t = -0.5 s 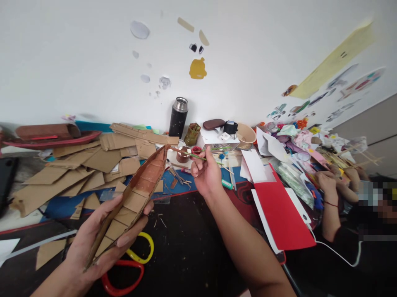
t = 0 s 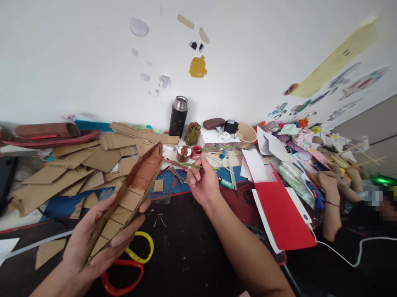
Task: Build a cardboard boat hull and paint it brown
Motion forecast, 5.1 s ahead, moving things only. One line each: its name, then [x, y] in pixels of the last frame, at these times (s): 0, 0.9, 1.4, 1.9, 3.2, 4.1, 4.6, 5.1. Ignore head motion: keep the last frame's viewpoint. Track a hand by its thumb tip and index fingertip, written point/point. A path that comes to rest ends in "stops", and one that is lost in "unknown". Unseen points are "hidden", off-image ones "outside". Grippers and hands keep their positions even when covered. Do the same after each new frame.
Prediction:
green-handled paintbrush: [185, 166] [196, 154] [193, 156] [185, 164] [186, 164] [186, 164] [191, 160] [185, 171]
right hand: [203, 147]/[198, 165] [208, 141]/[203, 155] [207, 141]/[201, 157] [201, 148]/[197, 165] [204, 145]/[199, 164] [206, 145]/[199, 163] [207, 142]/[199, 160] [202, 153]/[193, 171]

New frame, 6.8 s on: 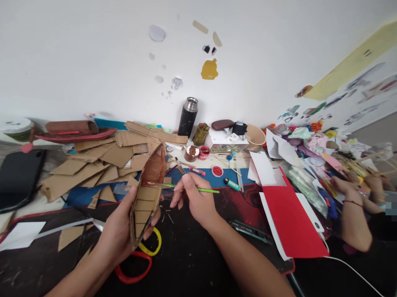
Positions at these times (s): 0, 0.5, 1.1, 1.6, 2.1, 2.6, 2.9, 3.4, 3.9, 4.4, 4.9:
cardboard boat hull: [148, 194] [146, 193] [145, 191] [147, 191] [146, 192] [146, 192] [145, 191] [144, 188] [143, 187] [141, 186] [139, 186]
green-handled paintbrush: [185, 188] [183, 188] [184, 188] [187, 183] [183, 184] [179, 192] [179, 192] [183, 191] [183, 190] [180, 196] [179, 200]
left hand: [146, 183]/[161, 193] [146, 182]/[161, 193] [145, 181]/[155, 189] [148, 184]/[153, 193] [146, 183]/[154, 195] [148, 183]/[155, 191] [146, 181]/[155, 189] [144, 183]/[149, 188] [143, 182]/[150, 187] [138, 181]/[149, 189] [136, 182]/[145, 190]
right hand: [186, 174]/[177, 191] [183, 175]/[175, 191] [183, 174]/[176, 191] [186, 171]/[179, 187] [184, 173]/[176, 189] [175, 180]/[169, 196] [176, 180]/[170, 196] [178, 180]/[172, 194] [179, 178]/[172, 193] [178, 183]/[171, 200] [176, 187]/[172, 206]

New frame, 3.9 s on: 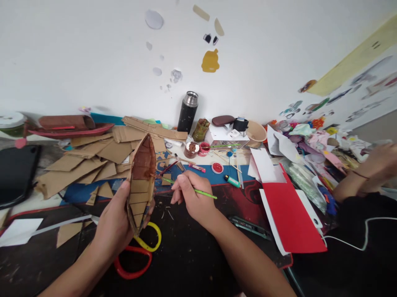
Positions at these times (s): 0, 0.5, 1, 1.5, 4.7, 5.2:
green-handled paintbrush: [183, 186] [180, 193] [179, 197] [177, 196] [214, 147] [214, 150]
left hand: [141, 178]/[149, 184] [136, 178]/[148, 186] [134, 178]/[144, 187] [131, 179]/[144, 185] unknown
right hand: [178, 175]/[172, 190] [177, 180]/[171, 196] [176, 184]/[172, 203] [174, 183]/[169, 200] [203, 136]/[201, 149] [205, 140]/[202, 151]

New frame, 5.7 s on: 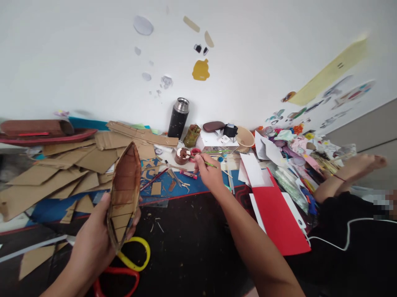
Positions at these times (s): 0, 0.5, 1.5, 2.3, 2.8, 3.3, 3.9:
green-handled paintbrush: [198, 161] [200, 171] [164, 198] [163, 202] [169, 194] [168, 193] [171, 190]
left hand: [118, 194]/[132, 197] [116, 189]/[129, 190] [124, 191]/[135, 193] [119, 190]/[131, 189] [121, 191]/[134, 195] [119, 193]/[126, 186] [118, 196]/[125, 186]
right hand: [196, 155]/[193, 163] [202, 160]/[194, 173] [167, 180]/[158, 199] [163, 183]/[155, 204] [168, 180]/[159, 197] [168, 180]/[160, 196] [171, 178]/[161, 193]

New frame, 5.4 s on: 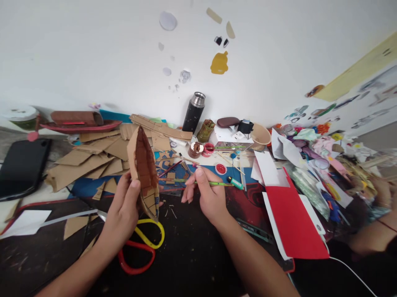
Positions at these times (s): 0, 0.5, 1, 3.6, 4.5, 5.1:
cardboard boat hull: hidden [145, 173] [145, 171] [143, 178] [146, 185] [146, 183]
green-handled paintbrush: [195, 182] [193, 183] [187, 182] [177, 185] [178, 178] [176, 183]
right hand: [198, 168]/[187, 184] [195, 167]/[185, 185] [191, 167]/[182, 184] [181, 170]/[168, 188] [183, 164]/[171, 181] [180, 167]/[169, 186]

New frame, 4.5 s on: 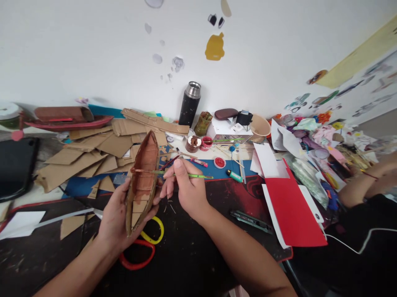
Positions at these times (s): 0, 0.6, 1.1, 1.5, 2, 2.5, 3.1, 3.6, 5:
cardboard boat hull: [142, 181] [142, 180] [148, 176] [152, 178] [151, 178] [155, 180] [153, 178] [148, 174] [147, 175]
green-handled paintbrush: [174, 174] [172, 179] [176, 172] [180, 167] [178, 172] [187, 159] [185, 165] [180, 185] [179, 179]
left hand: [135, 182]/[147, 178] [140, 181]/[149, 176] [137, 182]/[150, 169] [141, 183]/[150, 169] [140, 182]/[151, 169] [143, 185]/[149, 169] [143, 183]/[146, 165] [139, 179]/[146, 162] [135, 181]/[145, 163]
right hand: [178, 159]/[167, 177] [176, 162]/[166, 182] [181, 157]/[172, 175] [185, 152]/[174, 169] [184, 156]/[174, 174] [198, 145]/[186, 161] [194, 148]/[181, 167] [187, 168]/[176, 189] [194, 157]/[183, 177]

